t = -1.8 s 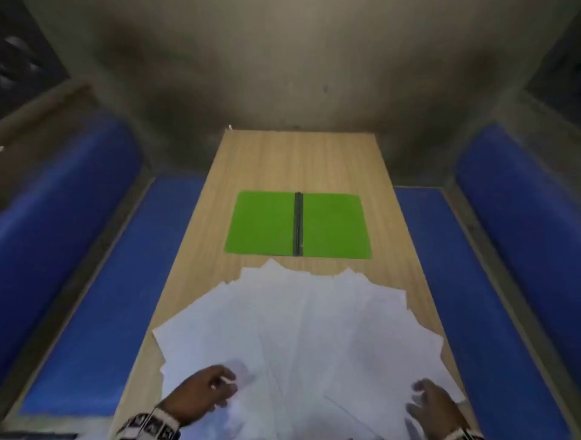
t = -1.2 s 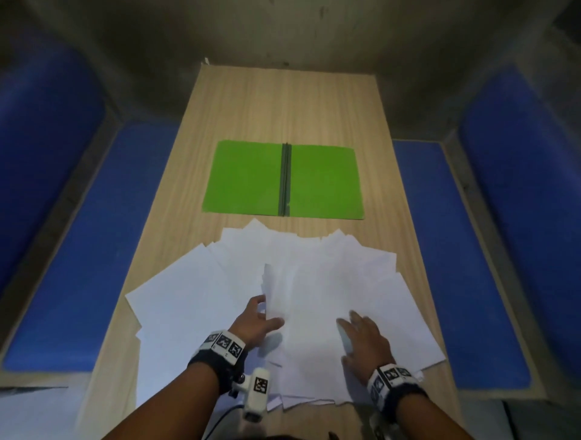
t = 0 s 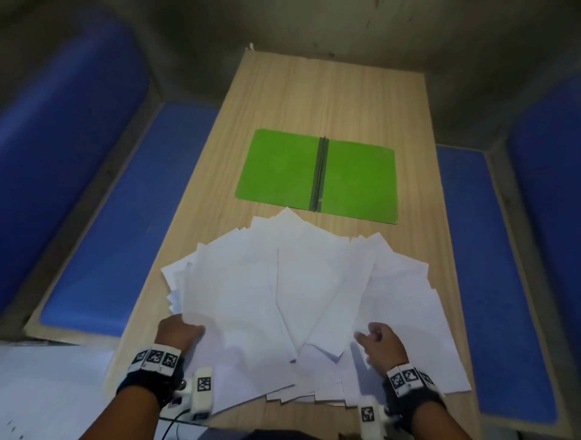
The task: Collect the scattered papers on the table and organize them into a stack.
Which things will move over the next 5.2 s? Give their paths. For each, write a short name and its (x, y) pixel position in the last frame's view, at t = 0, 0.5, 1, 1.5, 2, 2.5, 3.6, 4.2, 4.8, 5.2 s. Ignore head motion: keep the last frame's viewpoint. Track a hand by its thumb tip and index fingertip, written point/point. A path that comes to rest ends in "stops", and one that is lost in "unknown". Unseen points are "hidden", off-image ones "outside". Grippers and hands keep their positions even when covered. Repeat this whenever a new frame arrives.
stack of white papers: (234, 322) (247, 334) (208, 317) (225, 322) (257, 317) (261, 322) (256, 320) (229, 313) (279, 327) (294, 325)
bunch of white sheets: (327, 299) (316, 276) (372, 271) (423, 272) (359, 311) (448, 255) (380, 272) (407, 216) (349, 295) (349, 298)
left hand: (202, 331)/(194, 334) (211, 337)/(200, 336) (162, 326)/(158, 310) (188, 333)/(185, 320) (232, 314)/(228, 313) (209, 337)/(211, 317) (211, 344)/(217, 317) (188, 339)/(192, 313) (242, 326)/(246, 322) (231, 317)/(232, 315)
right hand: (354, 335)/(366, 329) (310, 297)/(322, 294) (399, 286)/(403, 283) (453, 303)/(459, 338) (371, 343)/(382, 341) (463, 289)/(464, 301) (380, 295)/(395, 299) (455, 233)/(445, 229) (342, 341)/(357, 337) (348, 344)/(361, 345)

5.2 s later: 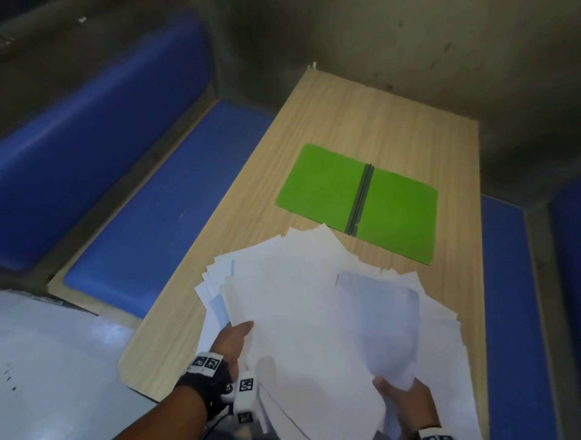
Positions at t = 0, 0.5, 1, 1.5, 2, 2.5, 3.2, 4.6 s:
stack of white papers: (313, 345) (312, 334) (292, 345) (278, 332) (236, 313) (220, 313) (226, 320) (239, 320)
bunch of white sheets: hidden hidden (416, 355) (416, 355) (407, 352) (389, 351) (375, 341) (466, 343)
left hand: (253, 322)/(253, 320) (263, 298)/(264, 320) (254, 345)/(257, 335) (254, 337)/(249, 323) (222, 327)/(216, 313) (207, 327)/(207, 320) (208, 334)/(206, 325) (219, 337)/(215, 324)
right hand: (372, 378)/(382, 382) (354, 323)/(355, 306) (345, 349)/(346, 337) (367, 335)/(379, 327) (354, 340)/(369, 309) (413, 350)/(408, 330) (390, 341)/(418, 330) (471, 372)/(473, 391)

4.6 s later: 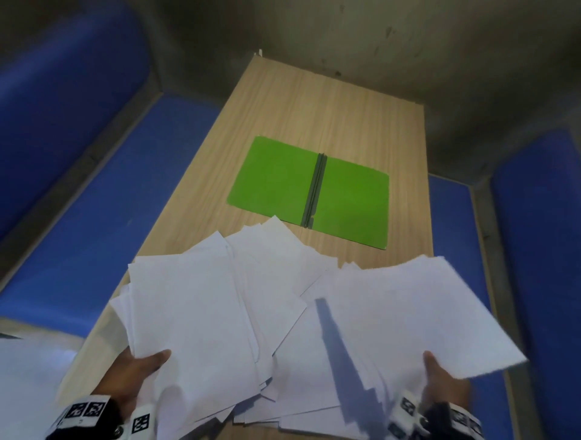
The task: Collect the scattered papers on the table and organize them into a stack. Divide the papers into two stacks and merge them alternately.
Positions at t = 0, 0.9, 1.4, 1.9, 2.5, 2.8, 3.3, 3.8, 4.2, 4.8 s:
stack of white papers: (192, 331) (235, 328) (209, 333) (279, 344) (311, 284) (317, 280) (319, 283) (318, 307) (314, 304) (313, 303)
bunch of white sheets: (418, 322) (374, 277) (305, 289) hidden hidden hidden hidden hidden hidden hidden
left hand: (169, 353)/(166, 339) (201, 344)/(198, 326) (213, 317)/(210, 310) (233, 333)/(238, 343) (277, 323)/(271, 299) (286, 301)/(277, 284) (299, 291)/(284, 281) (284, 268)/(275, 274) (262, 271)/(257, 260) (284, 313)/(277, 295)
right hand: (422, 350)/(426, 366) (392, 300)/(402, 291) (348, 303)/(333, 260) (309, 365)/(316, 342) (328, 320)/(339, 298) (332, 305)/(351, 289) (340, 297)/(348, 290) (375, 297)/(368, 297) (368, 299)/(370, 288) (328, 310)/(344, 298)

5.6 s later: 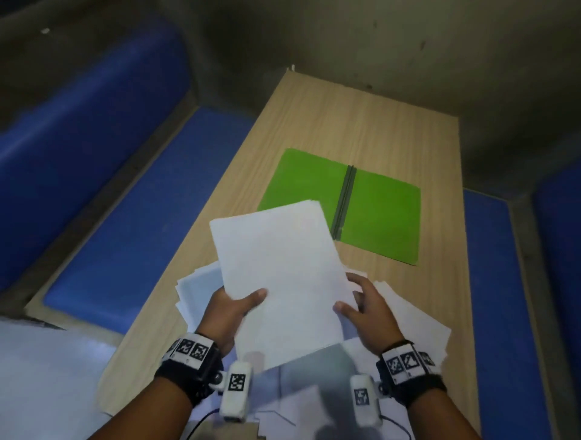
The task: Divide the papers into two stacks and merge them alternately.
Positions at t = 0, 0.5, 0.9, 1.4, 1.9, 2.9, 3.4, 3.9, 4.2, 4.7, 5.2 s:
stack of white papers: (283, 283) (253, 330) (129, 337) (138, 353) (172, 361) (153, 347) (163, 347) (166, 353) (124, 350) (121, 351) (121, 360)
bunch of white sheets: hidden (318, 281) (275, 289) (286, 287) (296, 284) (419, 293) (306, 315) (281, 286) (341, 262) (242, 341) (249, 337)
left hand: (265, 293)/(258, 279) (229, 342)/(228, 329) (117, 353)/(116, 342) (127, 375)/(120, 368) (157, 379)/(149, 364) (138, 366)/(133, 356) (146, 365)/(138, 351) (155, 368)/(147, 354) (109, 365)/(102, 361) (122, 374)/(118, 367) (104, 385)/(94, 379)
right hand: (336, 304)/(342, 278) (311, 328)/(306, 318) (262, 322)/(282, 299) (306, 318)/(308, 317) (320, 299)/(327, 304) (441, 324)/(424, 336) (322, 329)/(324, 333) (294, 303)/(310, 316) (351, 277)/(356, 286) (263, 344)/(274, 339) (279, 309)/(281, 287)

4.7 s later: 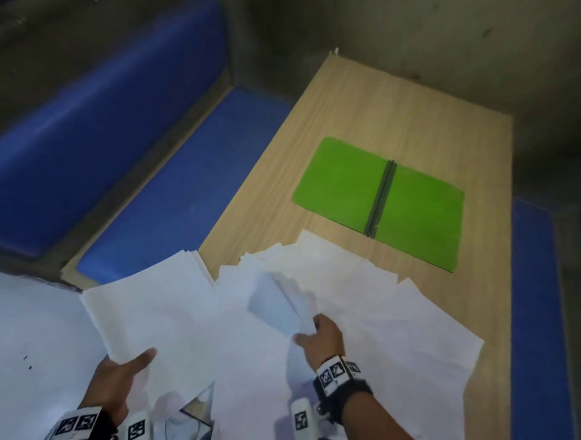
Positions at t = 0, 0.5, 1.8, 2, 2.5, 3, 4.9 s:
stack of white papers: (154, 327) (154, 336) (162, 331) (165, 330) (164, 311) (219, 290) (379, 347)
bunch of white sheets: (272, 331) (278, 327) (352, 375) (349, 375) (355, 377) (407, 290) hidden
left hand: (155, 349)/(151, 341) (138, 357)/(128, 351) (146, 353)/(141, 349) (150, 353)/(144, 347) (151, 337)/(146, 329) (204, 310)/(201, 298) (293, 275)/(333, 305)
right hand: (293, 336)/(304, 333) (310, 303)/(313, 280) (389, 336)/(383, 309) (378, 337)/(367, 324) (385, 330)/(378, 328) (464, 321)/(457, 294) (426, 346)/(439, 324)

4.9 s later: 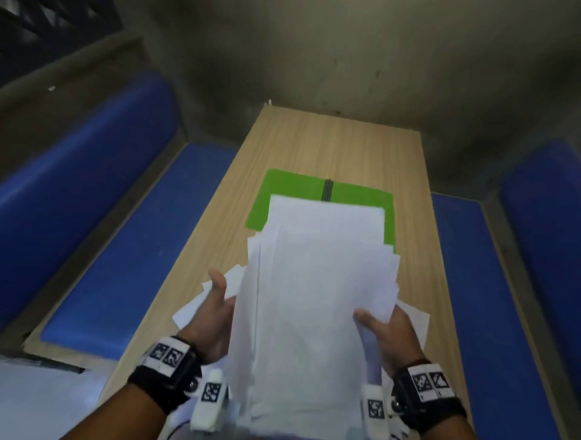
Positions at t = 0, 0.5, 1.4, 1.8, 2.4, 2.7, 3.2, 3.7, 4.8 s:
stack of white papers: (313, 318) (317, 310) (330, 274) (322, 304) (335, 283) (333, 293) (329, 300) (263, 315) (215, 346)
bunch of white sheets: hidden (406, 338) (406, 338) (406, 338) (406, 338) (406, 338) (406, 338) (369, 346) (393, 349)
left hand: (226, 266)/(271, 292) (282, 328)/(279, 310) (288, 279)/(279, 263) (294, 298)/(286, 285) (305, 282)/(296, 268) (308, 289)/(297, 278) (306, 309)/(296, 292) (245, 304)/(232, 314) (201, 350)/(191, 354)
right hand: (354, 311)/(363, 292) (339, 331)/(349, 310) (358, 289)/(375, 277) (341, 308)/(355, 300) (360, 293)/(367, 286) (343, 309)/(357, 301) (346, 310)/(355, 306) (370, 354)/(412, 358) (432, 376)/(441, 382)

